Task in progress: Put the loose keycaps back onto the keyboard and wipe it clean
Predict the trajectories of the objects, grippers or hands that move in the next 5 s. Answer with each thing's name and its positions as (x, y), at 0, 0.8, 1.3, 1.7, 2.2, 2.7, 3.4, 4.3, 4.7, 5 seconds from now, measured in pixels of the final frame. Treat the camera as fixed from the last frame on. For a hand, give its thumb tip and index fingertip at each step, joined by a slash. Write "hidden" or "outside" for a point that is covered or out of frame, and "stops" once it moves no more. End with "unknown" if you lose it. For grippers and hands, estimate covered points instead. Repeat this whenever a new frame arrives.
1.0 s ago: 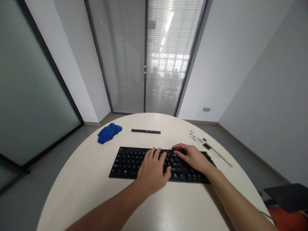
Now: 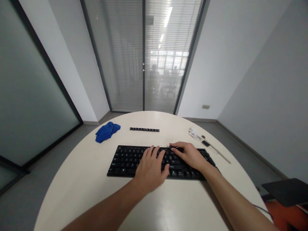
black keycap: (158, 130) (158, 130) (158, 130) (158, 130) (158, 130) (158, 130) (158, 130) (158, 130) (162, 136) (164, 139)
right hand: (172, 149)/(168, 146) (172, 149)/(168, 148) (172, 149)/(169, 149) (172, 148)/(169, 148) (173, 149)/(169, 150) (169, 156)/(168, 147) (170, 147)/(169, 150) (160, 133)/(159, 129) (163, 136)/(164, 135) (165, 139)/(165, 138)

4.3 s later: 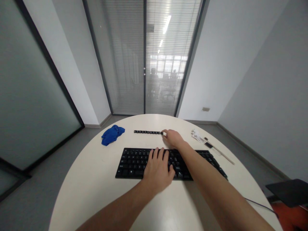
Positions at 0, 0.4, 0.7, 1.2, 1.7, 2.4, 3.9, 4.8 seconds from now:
black keycap: (162, 133) (166, 138) (168, 142) (171, 147) (171, 149) (172, 150) hidden hidden
left hand: (171, 165)/(169, 152) (171, 165)/(169, 152) (171, 165)/(169, 152) (171, 165)/(169, 152) (171, 165)/(168, 152) (172, 166)/(172, 151) (173, 165)/(168, 150) (160, 134)/(162, 132)
right hand: (164, 136)/(163, 132) (167, 139)/(167, 137) (169, 142)/(169, 141) (172, 149)/(168, 147) (172, 150)/(168, 149) (173, 150)/(169, 149) (173, 151)/(171, 151) (173, 153)/(171, 151)

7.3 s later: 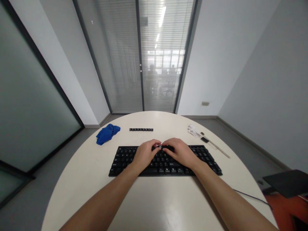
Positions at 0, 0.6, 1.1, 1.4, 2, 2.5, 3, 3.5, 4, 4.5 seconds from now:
left hand: (159, 148)/(162, 144) (160, 148)/(162, 145) (160, 147)/(161, 144) (159, 147)/(160, 144) (157, 147)/(160, 145) (156, 146)/(160, 144) (156, 146)/(160, 144) (156, 146)/(161, 144) (156, 149)/(163, 148) (157, 151)/(164, 150)

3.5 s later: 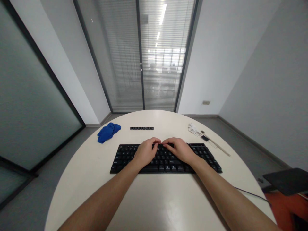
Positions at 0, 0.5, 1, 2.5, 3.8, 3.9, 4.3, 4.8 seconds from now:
black keycap: (153, 128) (153, 128) (153, 128) hidden (156, 142) stops
left hand: (157, 144)/(161, 143) (157, 147)/(163, 146) (157, 149)/(164, 149) (153, 133)/(156, 129) (155, 143)/(158, 141) stops

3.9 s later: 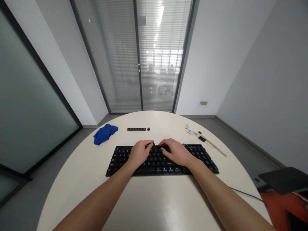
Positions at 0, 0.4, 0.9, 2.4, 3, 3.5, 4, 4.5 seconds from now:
left hand: (152, 144)/(155, 142) (152, 144)/(155, 143) (153, 145)/(156, 144) (153, 144)/(154, 146) (153, 145)/(154, 146) (153, 144)/(154, 145) (149, 138)/(151, 137) (148, 131)/(151, 132)
right hand: (162, 149)/(159, 146) (162, 149)/(159, 147) (162, 149)/(159, 147) (162, 151)/(153, 148) (162, 151)/(153, 148) (163, 151)/(153, 148) (166, 151)/(159, 149) (168, 151)/(162, 149)

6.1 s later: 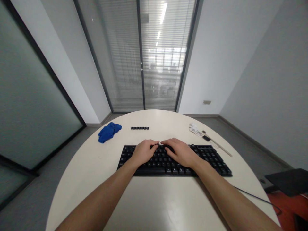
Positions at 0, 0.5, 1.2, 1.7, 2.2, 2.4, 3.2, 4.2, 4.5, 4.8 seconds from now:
left hand: (157, 145)/(161, 142) (157, 146)/(160, 144) (157, 146)/(159, 146) (157, 143)/(158, 146) (157, 144)/(157, 147) (157, 145)/(157, 147) (157, 144)/(158, 146) (148, 134)/(151, 131) (146, 129)/(151, 126) (149, 131)/(151, 134)

